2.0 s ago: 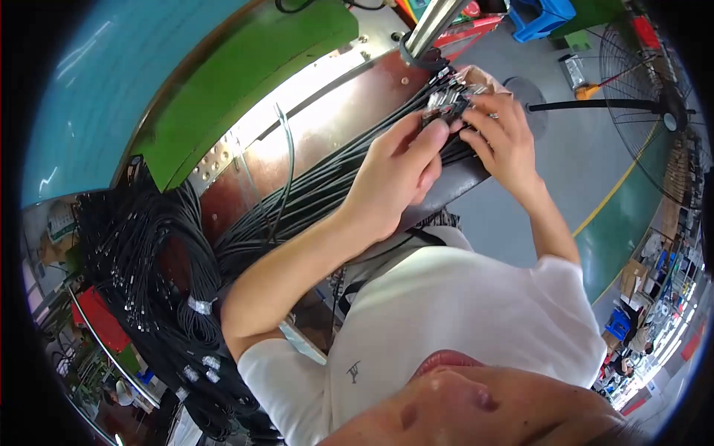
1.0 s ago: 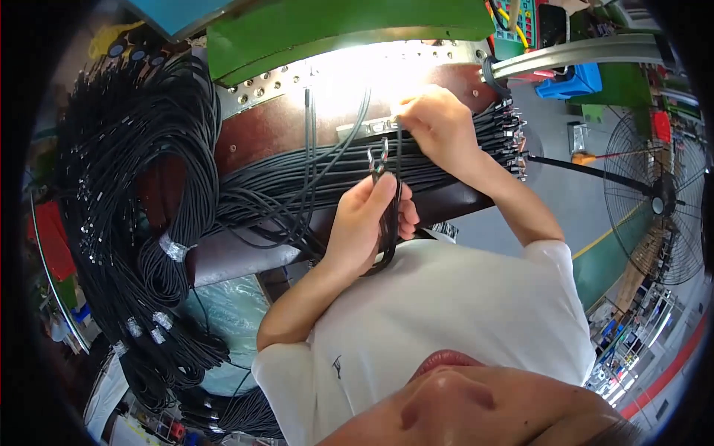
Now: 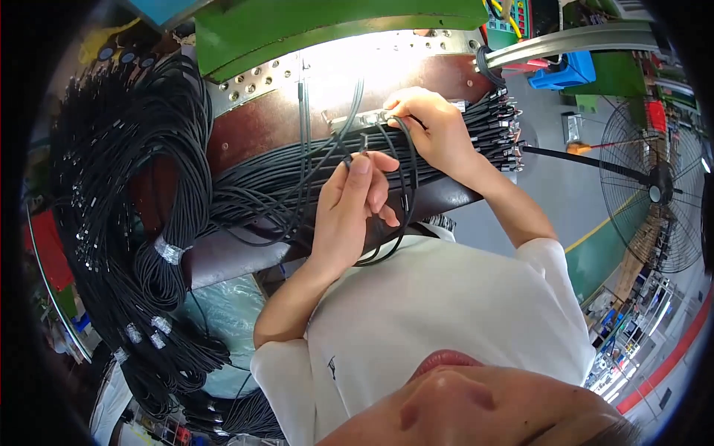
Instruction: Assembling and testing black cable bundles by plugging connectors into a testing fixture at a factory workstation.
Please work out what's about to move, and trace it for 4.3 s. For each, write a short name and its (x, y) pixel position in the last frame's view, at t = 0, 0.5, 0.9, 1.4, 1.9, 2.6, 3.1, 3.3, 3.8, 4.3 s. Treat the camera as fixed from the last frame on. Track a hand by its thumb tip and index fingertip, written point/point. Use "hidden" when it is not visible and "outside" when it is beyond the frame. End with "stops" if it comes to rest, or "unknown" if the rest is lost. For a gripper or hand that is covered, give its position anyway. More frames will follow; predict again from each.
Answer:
slotted metal fixture bar: (388, 115) (400, 114) (397, 117) (407, 113) (399, 115) (398, 116) (398, 116) (398, 116) (328, 14) (321, 25)
slotted metal fixture bar: hidden hidden hidden hidden (324, 19) (314, 15) (346, 45) (348, 69) (367, 77) (367, 77)
small bunch of black cables: (312, 162) (312, 162) (312, 162) (312, 162) (312, 162) (324, 152) (185, 200) (191, 160) hidden hidden
small bunch of black cables: (399, 201) (403, 195) (406, 193) (412, 187) (414, 186) (414, 195) (414, 195) (414, 195) (344, 109) (359, 99)
black comb-shaped plastic runner: hidden hidden hidden hidden hidden hidden (360, 50) (357, 83) (367, 87) (367, 87)
left hand: (359, 154)/(393, 165) (404, 167)/(382, 173) (399, 166)/(405, 204) (426, 161)/(423, 202) (280, 65)/(292, 67) (338, 14)/(368, 27) (111, 186)/(128, 212) (89, 223)/(126, 204) (319, 35)/(340, 50) (291, 13)/(284, 5)
right hand: (400, 118)/(398, 114) (425, 138)/(425, 132) (428, 117)/(422, 111) (434, 116)/(428, 106) (439, 116)/(440, 108) outside (373, 50)/(370, 45) (390, 84)/(385, 54) (364, 26)/(362, 12) (364, 22)/(364, 11)

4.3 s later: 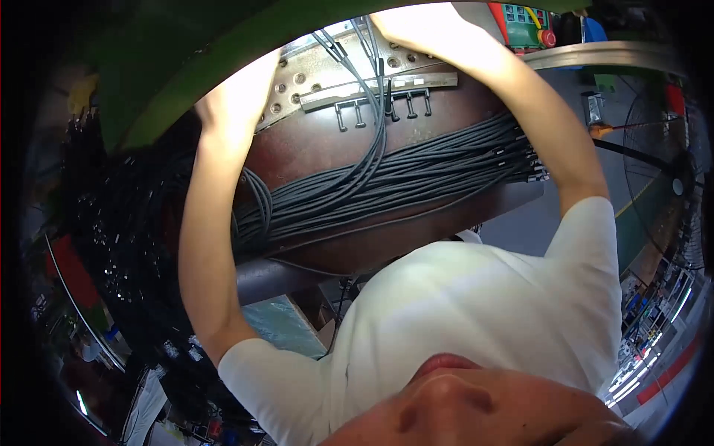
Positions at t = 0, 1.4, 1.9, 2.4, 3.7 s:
small bunch of black cables: (377, 117) (376, 134) stops
left hand: (286, 25)/(277, 16) (278, 174)/(268, 133) (317, 275)/(308, 266) (315, 246)/(307, 239) (415, 231)/(398, 213)
right hand: (372, 30)/(370, 14) (489, 52)/(488, 15) (495, 198)/(495, 187) (499, 185)/(494, 178) (514, 104)/(518, 76)

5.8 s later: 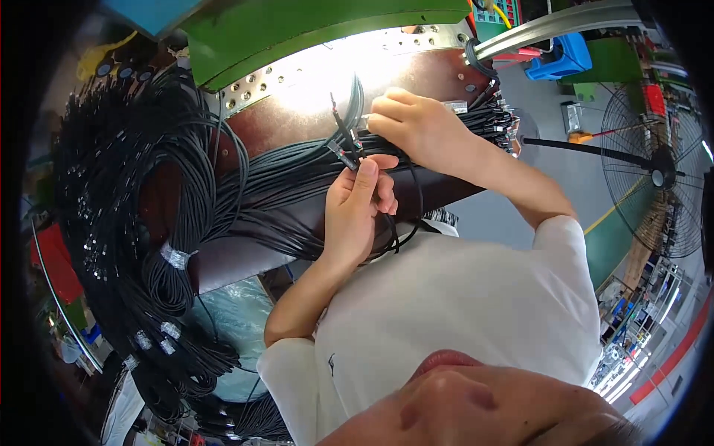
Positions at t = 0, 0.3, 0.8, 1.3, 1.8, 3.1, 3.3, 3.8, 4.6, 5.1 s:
slotted metal fixture bar: hidden (393, 117) (388, 117) (406, 115) (400, 116) (399, 112) (402, 109) (402, 104) (402, 104) (324, 18)
slotted metal fixture bar: (360, 76) (360, 76) (360, 76) (360, 76) (360, 76) (360, 76) (360, 76) (312, 19) (363, 70) (366, 70)
small bunch of black cables: (351, 111) (351, 111) (351, 111) (351, 111) (351, 111) (348, 111) (352, 111) (356, 104) (182, 133) hidden
small bunch of black cables: (385, 212) (399, 206) (400, 199) (420, 202) (422, 184) (428, 173) (428, 170) (429, 172) (429, 172) (344, 104)
left hand: (366, 157)/(393, 161) (385, 169)/(409, 179) (372, 156)/(394, 164) (411, 144)/(430, 170) (368, 143)/(395, 157) (317, 18)/(339, 22) (325, 22)/(350, 28) (313, 13)/(343, 19) (89, 196)/(91, 194) (331, 47)/(351, 62)
right hand: (394, 136)/(380, 124) (406, 137)/(396, 123) (406, 125)/(403, 118) (428, 130)/(423, 121) (424, 114)/(423, 109) (447, 116)/(446, 109) (448, 116)/(449, 112) outside (401, 93)/(395, 70) (329, 23)/(315, 16)

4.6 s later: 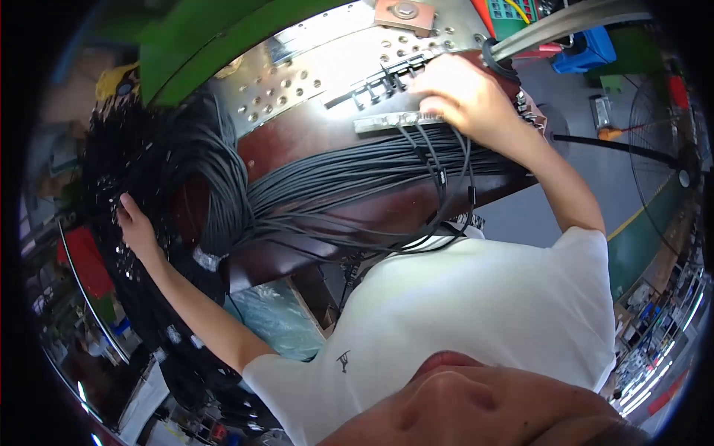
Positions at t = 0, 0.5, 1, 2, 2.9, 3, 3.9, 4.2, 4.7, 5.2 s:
slotted metal fixture bar: (415, 118) (334, 33) (324, 31) hidden hidden hidden hidden hidden hidden hidden
slotted metal fixture bar: (385, 76) (387, 76) (387, 76) (387, 76) (387, 76) (387, 76) (387, 76) (387, 76) (422, 92) (440, 82)
small bunch of black cables: (446, 184) (364, 115) (373, 112) (376, 121) (365, 144) stops
left hand: (122, 200)/(123, 198) (347, 58)/(368, 72) (305, 27)/(300, 14) (304, 51)/(300, 31) (327, 268)/(320, 262) (320, 259)/(311, 252) (317, 269)/(308, 264) (352, 203)/(349, 171) (348, 239)/(355, 209) (423, 177)/(422, 133)
right hand: (422, 100)/(415, 77) (343, 33)/(330, 26) (364, 24)/(353, 15) (378, 19)/(374, 7) (508, 193)/(508, 175) (498, 194)/(496, 181) (505, 214)/(502, 203) (413, 89)/(409, 54) (426, 81)/(445, 66) (496, 104)/(501, 82)

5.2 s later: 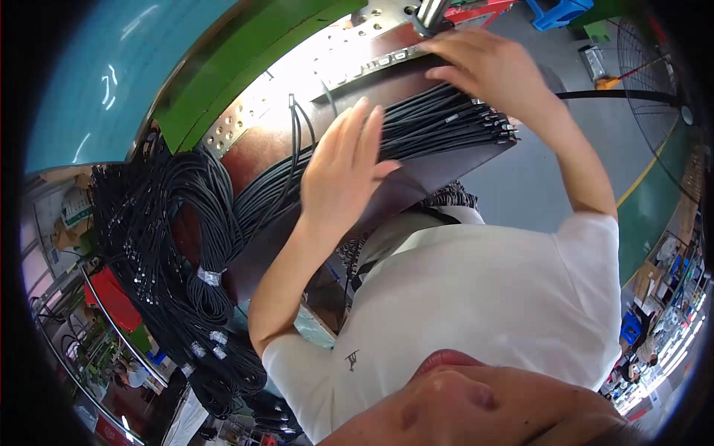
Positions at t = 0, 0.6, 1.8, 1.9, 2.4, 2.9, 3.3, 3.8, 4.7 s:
slotted metal fixture bar: (374, 67) (354, 75) (367, 117) (369, 116) (367, 112) (367, 115) (379, 108) stops
small bunch of black cables: (307, 151) (307, 151) (307, 151) (307, 151) (307, 151) (307, 151) (307, 151) (307, 151) (322, 137)
small bunch of black cables: hidden (470, 150) (367, 211) (369, 211) (360, 192) (376, 190) (373, 184) (381, 183) (405, 168)
left hand: (382, 166)/(365, 123) (484, 165)/(465, 158) (332, 170)/(357, 168) (339, 167)/(363, 169) (310, 163)/(338, 149) (355, 140)/(382, 156) (298, 181)/(342, 170) (381, 144)/(403, 186) (248, 50)/(269, 46)
right hand: (440, 72)/(440, 47) (376, 73)/(359, 68) (372, 128)/(352, 126) (375, 127)/(352, 125) (376, 112)/(375, 102) (381, 112)/(375, 104) (405, 100)/(403, 94) (409, 97)/(408, 91) (419, 100)/(418, 89)

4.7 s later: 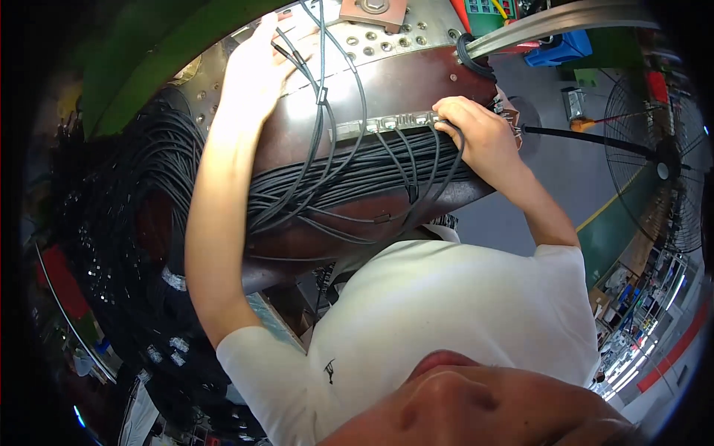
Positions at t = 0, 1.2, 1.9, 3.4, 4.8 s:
slotted metal fixture bar: hidden (325, 37) (355, 65) stops
slotted metal fixture bar: (399, 122) (395, 114) (354, 64) (305, 20) hidden
small bunch of black cables: (329, 139) (191, 196) hidden hidden hidden
small bunch of black cables: (415, 190) (412, 186) (380, 162) (330, 117) (328, 127)
black comb-shaped plastic runner: hidden (339, 41) (359, 84) stops
left hand: (276, 21)/(294, 24) (138, 213)/(156, 245) (376, 142)/(399, 158) (261, 35)/(240, 19) (322, 267)/(315, 249)
right hand: (442, 124)/(446, 115) (351, 56)/(344, 40) (353, 85)/(341, 67) (336, 1)/(335, 2) (470, 217)/(469, 207)

